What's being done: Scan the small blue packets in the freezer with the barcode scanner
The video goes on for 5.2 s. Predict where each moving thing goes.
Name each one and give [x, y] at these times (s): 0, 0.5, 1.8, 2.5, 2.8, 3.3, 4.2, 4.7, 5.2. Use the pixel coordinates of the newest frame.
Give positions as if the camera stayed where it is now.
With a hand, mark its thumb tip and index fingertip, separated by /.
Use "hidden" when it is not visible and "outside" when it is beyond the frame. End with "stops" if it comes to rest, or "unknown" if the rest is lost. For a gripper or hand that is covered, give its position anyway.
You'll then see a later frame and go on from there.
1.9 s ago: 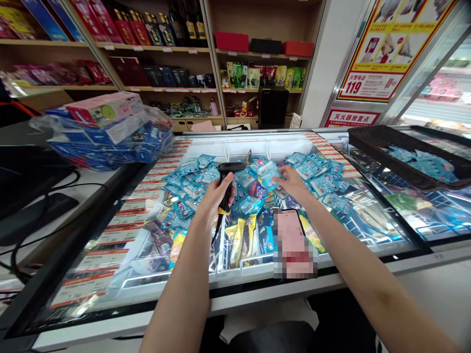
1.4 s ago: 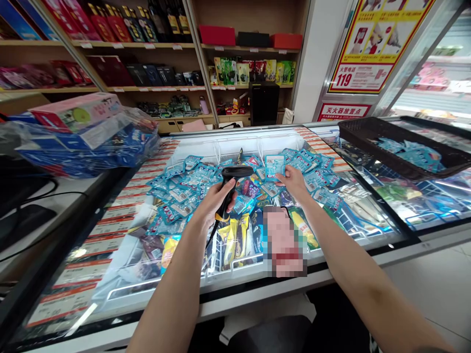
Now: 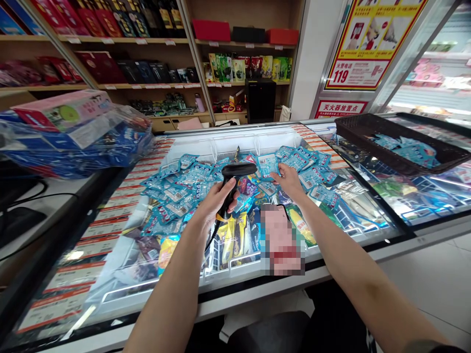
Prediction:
black handheld barcode scanner: [232, 178] [232, 177] [207, 172] [206, 172] [200, 171] [199, 172] [220, 176] [234, 180] [235, 180]
small blue packet: [268, 165] [267, 164] [266, 170] [277, 166] hidden hidden hidden hidden hidden
small blue packet: hidden hidden hidden hidden [228, 177] [227, 178] [267, 169] stops
left hand: [238, 180]/[235, 191] [236, 180]/[236, 192] [212, 172]/[215, 179] [210, 172]/[216, 178] [205, 170]/[210, 179] [204, 170]/[210, 177] [224, 176]/[225, 188] [239, 182]/[236, 192] [240, 184]/[239, 192]
right hand: [270, 173]/[273, 175] [272, 172]/[274, 171] [260, 190]/[262, 173] [270, 177]/[269, 169] [261, 176]/[258, 173] [230, 173]/[237, 173] [273, 168]/[279, 170] stops

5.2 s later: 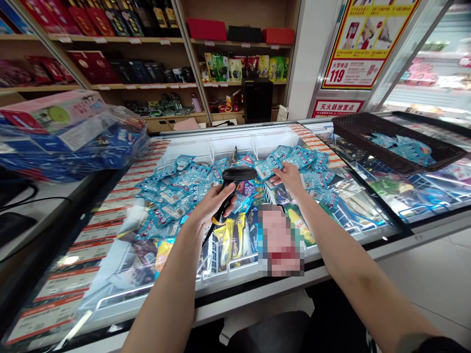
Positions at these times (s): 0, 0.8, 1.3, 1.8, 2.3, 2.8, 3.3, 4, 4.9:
black handheld barcode scanner: [233, 181] [233, 181] [208, 173] [191, 172] [181, 174] [178, 177] [174, 177] [214, 178] [234, 182]
small blue packet: [266, 167] [267, 167] [280, 157] [275, 159] hidden hidden hidden hidden hidden
small blue packet: hidden hidden hidden hidden [210, 192] [210, 192] [213, 191] [271, 163] [268, 160]
left hand: [237, 186]/[236, 193] [237, 185]/[237, 193] [211, 174]/[218, 181] [193, 170]/[202, 177] [183, 171]/[192, 179] [181, 172]/[188, 180] [177, 172]/[184, 181] [217, 177]/[218, 188] [236, 184]/[238, 192]
right hand: [273, 169]/[276, 169] [272, 169]/[277, 170] [281, 163]/[288, 156] [280, 168]/[282, 165] [257, 175]/[255, 175] [219, 185]/[218, 182] [221, 190]/[229, 185] [273, 170]/[279, 169] [272, 172]/[274, 168]

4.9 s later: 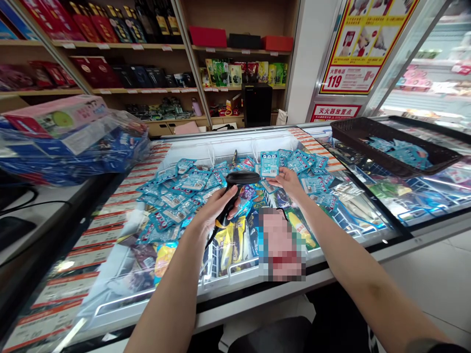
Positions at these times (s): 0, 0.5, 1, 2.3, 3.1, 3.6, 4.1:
black handheld barcode scanner: [236, 185] [236, 184] [238, 184] [202, 176] [194, 181] stops
small blue packet: [269, 164] [270, 164] [270, 164] [287, 160] [284, 164] hidden hidden
left hand: [238, 188]/[240, 196] [238, 187]/[239, 197] [238, 187]/[242, 197] [203, 175]/[211, 182] [199, 176]/[204, 184] stops

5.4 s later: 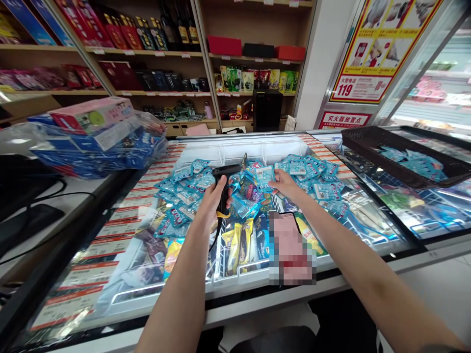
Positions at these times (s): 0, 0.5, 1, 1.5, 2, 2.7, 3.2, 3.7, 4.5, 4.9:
black handheld barcode scanner: [224, 178] [242, 180] [245, 182] [245, 181] [245, 181] [246, 181] [249, 181] [221, 174] [204, 176] [206, 176]
small blue packet: [264, 176] [273, 172] [273, 174] [272, 174] [272, 174] [272, 174] [272, 174] [300, 164] hidden hidden
left hand: [227, 177]/[232, 185] [245, 182]/[246, 191] [250, 183]/[248, 193] [248, 183]/[248, 193] [248, 183]/[248, 192] [248, 181]/[248, 193] [250, 182]/[254, 193] [224, 175]/[228, 182] [212, 174]/[215, 183] [212, 174]/[216, 183]
right hand: [268, 183]/[270, 173] [275, 182]/[277, 175] [275, 182]/[278, 175] [275, 183]/[277, 174] [275, 182]/[277, 174] [273, 183]/[277, 176] [274, 183]/[276, 176] [298, 170]/[305, 163] [266, 175]/[262, 170] [235, 187]/[230, 177]

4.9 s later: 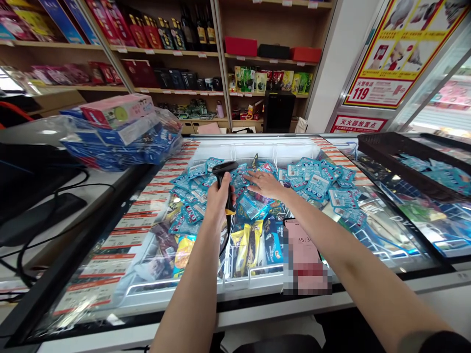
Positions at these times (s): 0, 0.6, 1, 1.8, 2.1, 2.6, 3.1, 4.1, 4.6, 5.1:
black handheld barcode scanner: [224, 175] [220, 174] [222, 176] [254, 181] [265, 186] [269, 186] [271, 186] [267, 184] [261, 180] [249, 177]
small blue packet: [241, 180] [241, 180] [247, 182] [298, 173] [297, 174] [298, 173] [296, 174] [300, 174] [311, 174] hidden
left hand: [231, 173]/[232, 182] [226, 173]/[229, 182] [229, 174]/[231, 182] [258, 181]/[260, 189] [267, 188]/[265, 199] [273, 190]/[269, 200] [276, 190]/[270, 201] [271, 187]/[267, 195] [264, 184]/[261, 187] [253, 177]/[252, 184]
right hand: [248, 187]/[244, 176] [261, 185]/[261, 186] [248, 189]/[255, 177] [303, 173]/[307, 173] [301, 174]/[305, 174] [300, 175]/[303, 175] [298, 175]/[302, 175] [302, 174]/[305, 174] [315, 173]/[316, 169] [291, 179]/[289, 173]

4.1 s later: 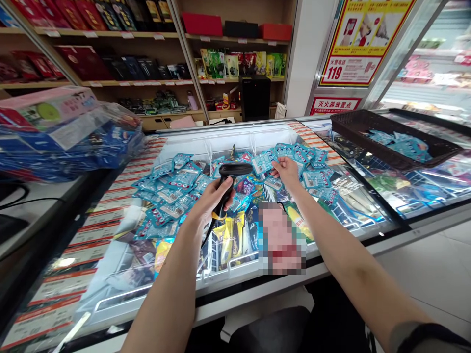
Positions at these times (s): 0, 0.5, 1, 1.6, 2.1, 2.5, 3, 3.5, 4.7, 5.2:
black handheld barcode scanner: [230, 176] [225, 173] [211, 171] [214, 174] [232, 176] [237, 178] [238, 179] [238, 180] [189, 170] [189, 169]
small blue packet: [264, 162] [276, 160] hidden hidden hidden hidden hidden hidden hidden hidden
small blue packet: hidden hidden [244, 164] [248, 164] [268, 164] [265, 165] [265, 164] [266, 164] [269, 160] hidden
left hand: [234, 179]/[233, 188] [227, 177]/[228, 180] [213, 171]/[217, 178] [220, 175]/[220, 181] [238, 182]/[235, 189] [243, 187]/[237, 194] [244, 189]/[236, 196] [245, 189]/[237, 197] [200, 173]/[198, 181] [201, 173]/[199, 181]
right hand: [272, 161]/[276, 161] [286, 159]/[287, 155] [261, 168]/[260, 162] [251, 171]/[257, 169] [276, 162]/[281, 159] [273, 164]/[278, 161] [272, 164]/[277, 161] [273, 164]/[278, 160] [265, 161]/[263, 158] [230, 169]/[229, 167]

